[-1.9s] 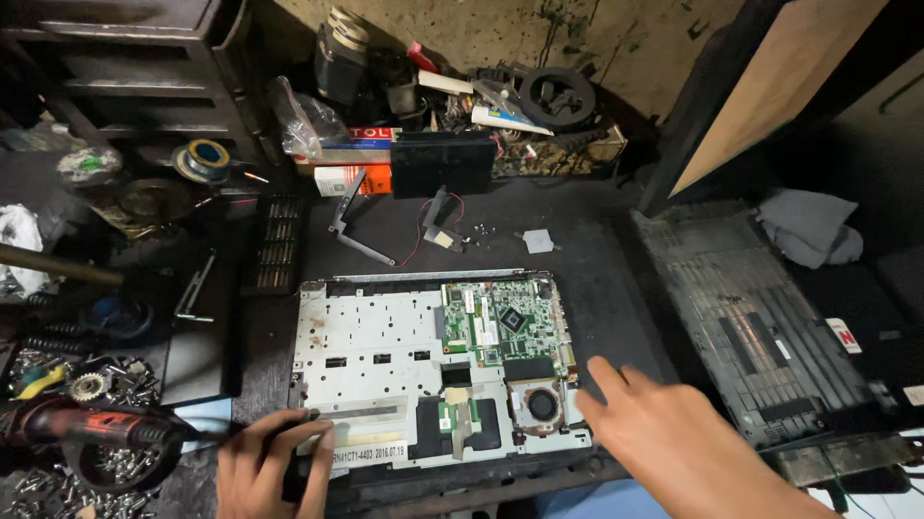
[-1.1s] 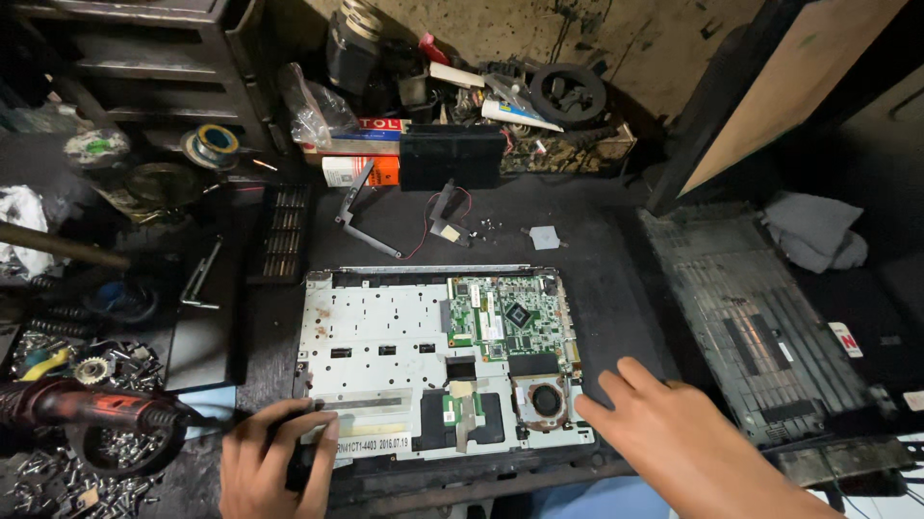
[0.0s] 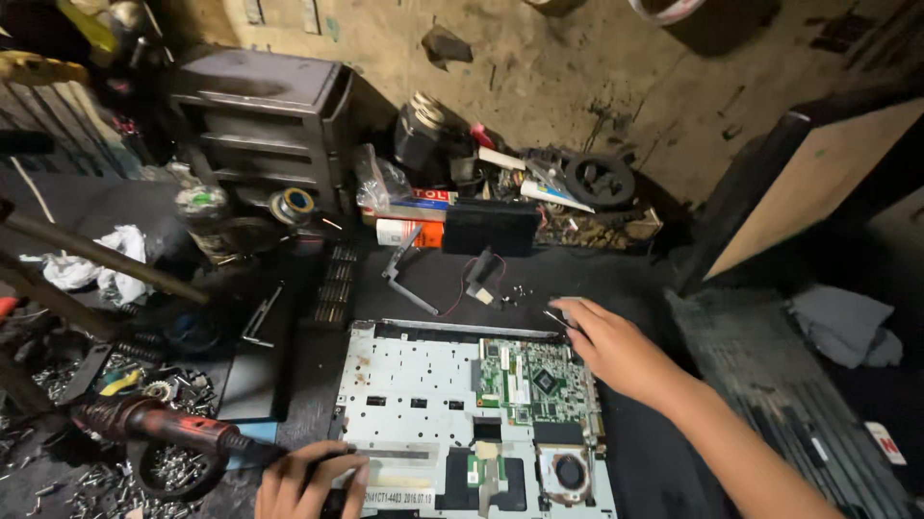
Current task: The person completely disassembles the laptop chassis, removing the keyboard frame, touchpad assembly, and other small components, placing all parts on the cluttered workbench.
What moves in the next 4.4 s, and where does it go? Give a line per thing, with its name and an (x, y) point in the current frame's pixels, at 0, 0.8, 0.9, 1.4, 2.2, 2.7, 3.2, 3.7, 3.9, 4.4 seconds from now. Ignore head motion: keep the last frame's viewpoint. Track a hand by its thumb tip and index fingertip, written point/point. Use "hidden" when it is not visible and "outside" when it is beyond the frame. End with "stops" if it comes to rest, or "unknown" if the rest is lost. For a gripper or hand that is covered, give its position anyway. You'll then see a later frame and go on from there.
black precision screwdriver: (566, 326) (559, 310) (559, 309) (685, 377) (607, 473) (594, 489) (580, 492) hidden hidden hidden
right hand: (568, 335)/(548, 306) (563, 313)/(539, 301) (574, 317)/(550, 329) (680, 393)/(642, 346) (578, 480)/(575, 483) outside/(596, 452) (578, 501)/(611, 499) (584, 509)/(590, 493) outside/(551, 498) outside/(588, 492)

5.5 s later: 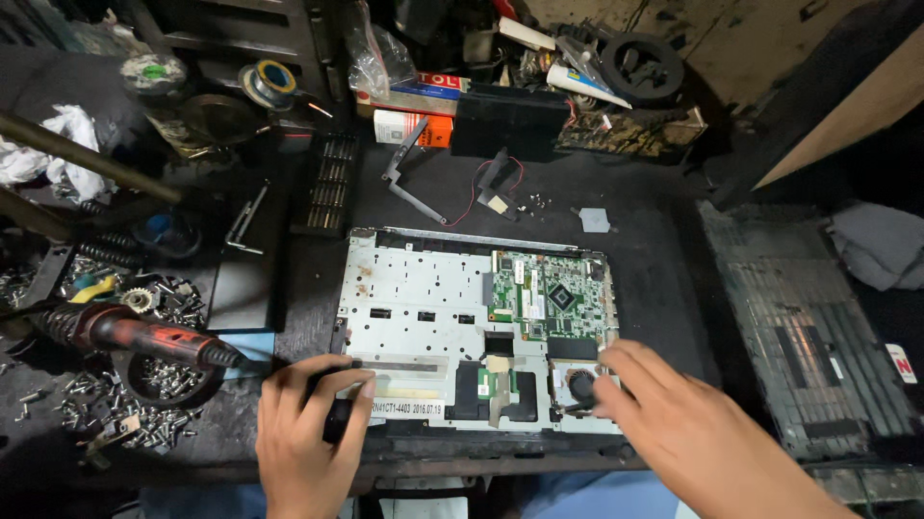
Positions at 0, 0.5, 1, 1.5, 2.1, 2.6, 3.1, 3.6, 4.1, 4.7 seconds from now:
black precision screwdriver: hidden hidden (610, 406) (610, 406) (611, 405) (599, 411) (609, 404) hidden hidden (584, 207)
right hand: (613, 423)/(612, 405) (631, 417)/(606, 397) (664, 440)/(591, 388) (649, 424)/(601, 394) (647, 425)/(608, 401) (585, 432)/(596, 386) (638, 423)/(591, 395) (655, 306)/(595, 247) (602, 246)/(551, 209) (610, 245)/(566, 225)

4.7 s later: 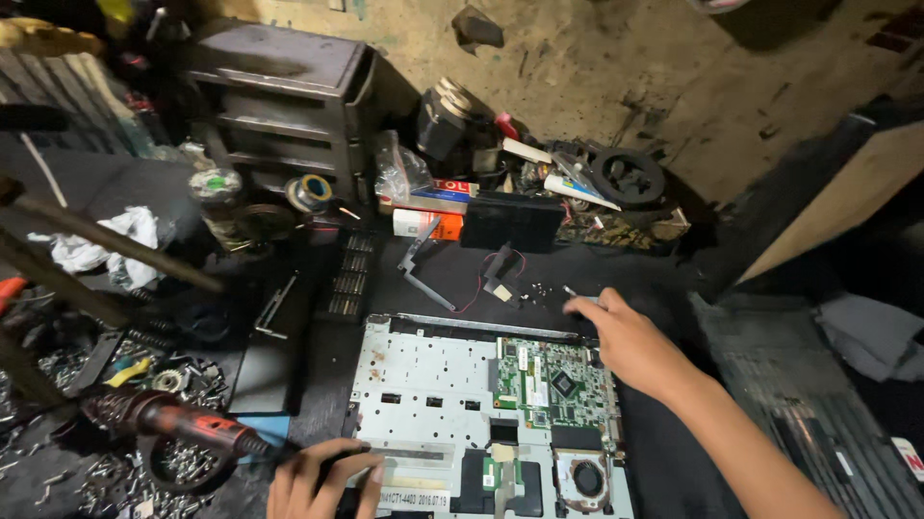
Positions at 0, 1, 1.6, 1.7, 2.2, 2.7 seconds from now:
black precision screwdriver: (580, 298) (571, 309) (609, 326) (616, 330) (759, 413) (719, 442)
left hand: (373, 466)/(377, 457) (378, 465)/(378, 454) (373, 467)/(379, 457) (373, 464)/(377, 459) (371, 463)/(374, 455) (364, 474)/(359, 453)
right hand: (607, 335)/(565, 315) (584, 322)/(553, 281) (590, 312)/(560, 309) (587, 332)/(558, 324) (779, 400)/(728, 402) (712, 426)/(679, 447)

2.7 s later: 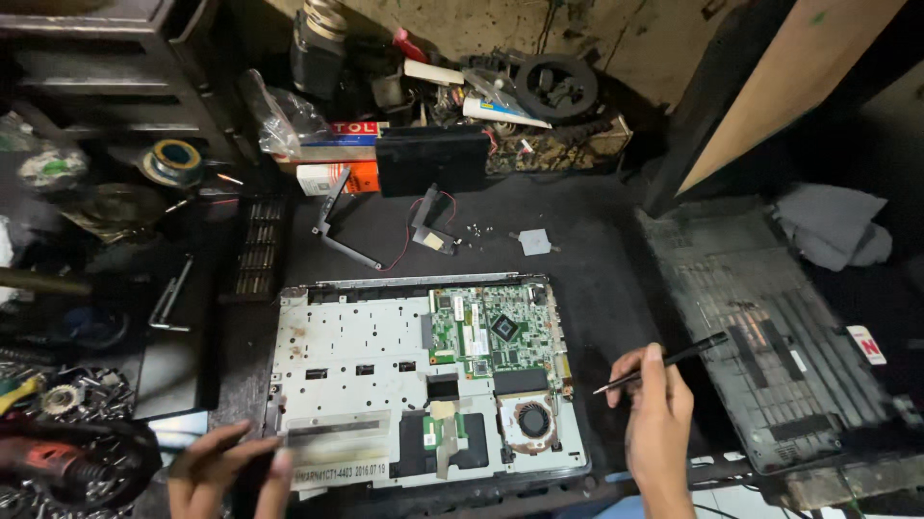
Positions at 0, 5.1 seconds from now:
black precision screwdriver: (661, 363) (608, 380)
right hand: (654, 349)/(623, 375) (608, 367)/(602, 357)

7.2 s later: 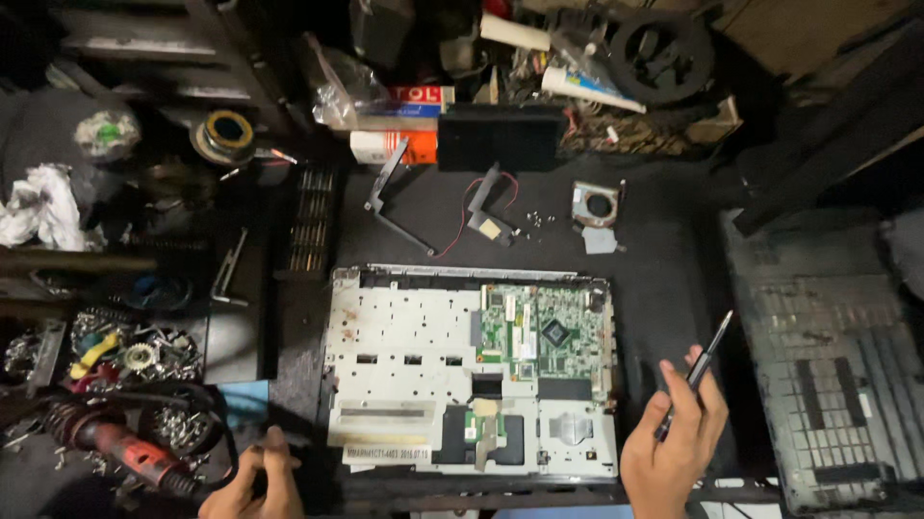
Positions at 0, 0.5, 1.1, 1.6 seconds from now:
black precision screwdriver: (694, 375) (692, 376) (699, 373) (686, 400)
right hand: (666, 394)/(666, 364) (664, 390)/(668, 363) (671, 392)/(671, 363) (678, 421)/(671, 397)

